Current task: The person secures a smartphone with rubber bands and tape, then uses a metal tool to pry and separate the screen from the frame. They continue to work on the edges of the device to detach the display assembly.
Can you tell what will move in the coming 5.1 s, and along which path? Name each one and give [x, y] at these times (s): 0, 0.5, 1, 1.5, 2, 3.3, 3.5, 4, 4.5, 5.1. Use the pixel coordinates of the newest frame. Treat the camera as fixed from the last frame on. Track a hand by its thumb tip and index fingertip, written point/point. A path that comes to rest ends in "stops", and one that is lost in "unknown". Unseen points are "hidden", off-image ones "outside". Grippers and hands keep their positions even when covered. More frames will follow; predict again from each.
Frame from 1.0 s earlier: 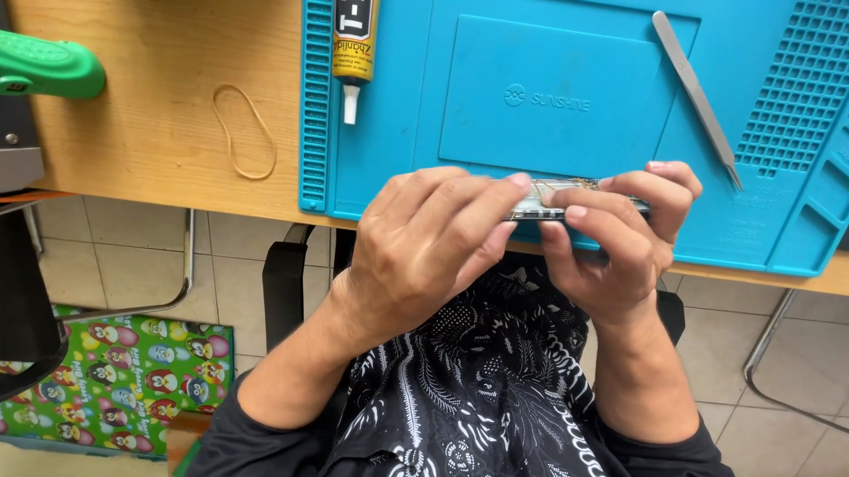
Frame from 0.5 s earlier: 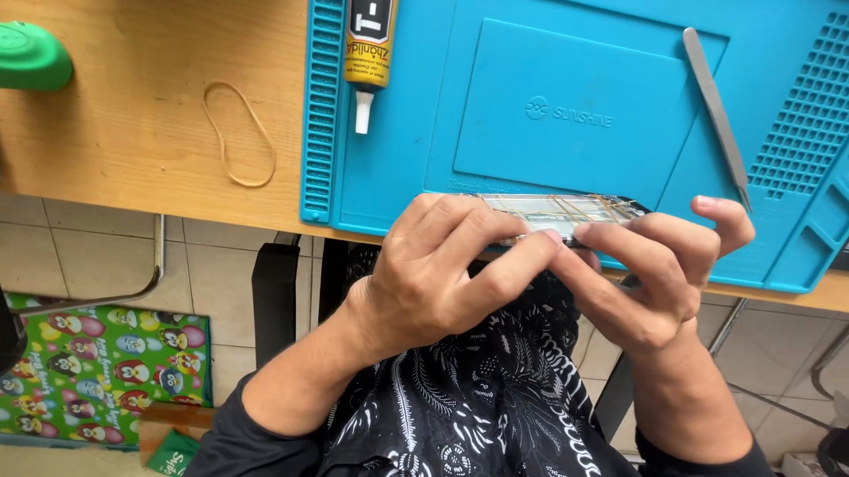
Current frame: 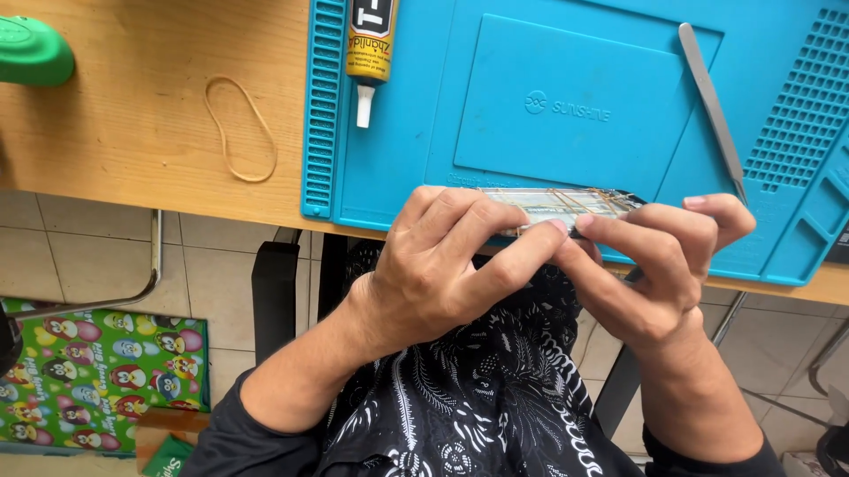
black smartphone wrapped in rubber bands: [535, 211] [566, 212] [569, 213] [569, 204] [573, 206] [608, 283] [623, 334] [695, 431] [677, 428] [667, 441]
left hand: [542, 234]/[553, 229] [566, 220]/[544, 205] [552, 214]/[551, 205] [547, 198]/[563, 183] [529, 189]/[557, 158] [583, 393]/[575, 233] [600, 358]/[594, 325] outside/[724, 430] [675, 458]/[702, 418] [653, 473]/[663, 417]
right hand: [590, 219]/[550, 244] [587, 207]/[622, 217] [592, 206]/[651, 198] [624, 212]/[683, 178] [571, 201]/[647, 183] [692, 329]/[679, 278] [674, 357]/[664, 317] [743, 426]/[706, 364] [724, 409]/[686, 374] [725, 439]/[656, 393]

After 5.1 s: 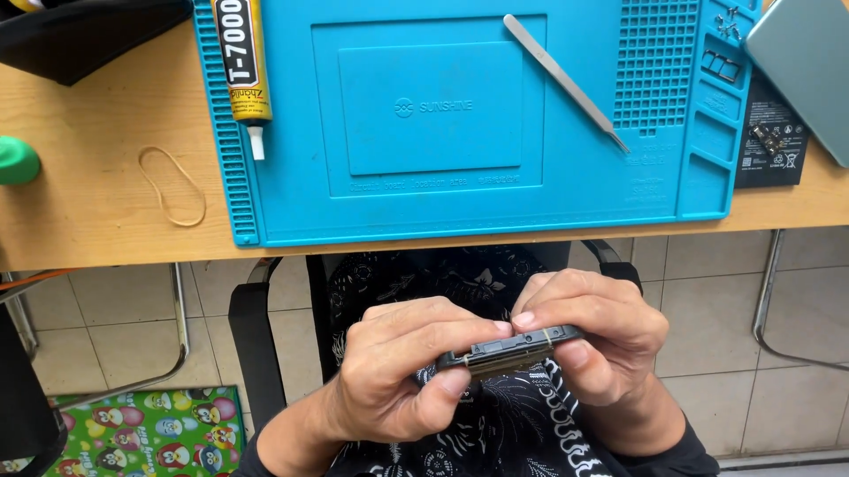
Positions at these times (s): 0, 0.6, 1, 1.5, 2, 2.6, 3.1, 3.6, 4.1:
black smartphone wrapped in rubber bands: [509, 355] [534, 312] [538, 297] [475, 336] [484, 334] [477, 313] [488, 321] [489, 303] hidden
left hand: [462, 372]/[500, 333] [496, 337]/[513, 298] [501, 323]/[494, 250] [467, 349]/[452, 310] [477, 349]/[463, 309] [466, 314]/[453, 293] [482, 334]/[468, 300] [463, 266]/[461, 272] [542, 358]/[534, 324]
right hand: [565, 344]/[522, 324] [609, 276]/[566, 270] [618, 294]/[618, 268] [529, 337]/[517, 304] [532, 332]/[522, 312] [571, 329]/[513, 267] [526, 323]/[525, 301] unknown

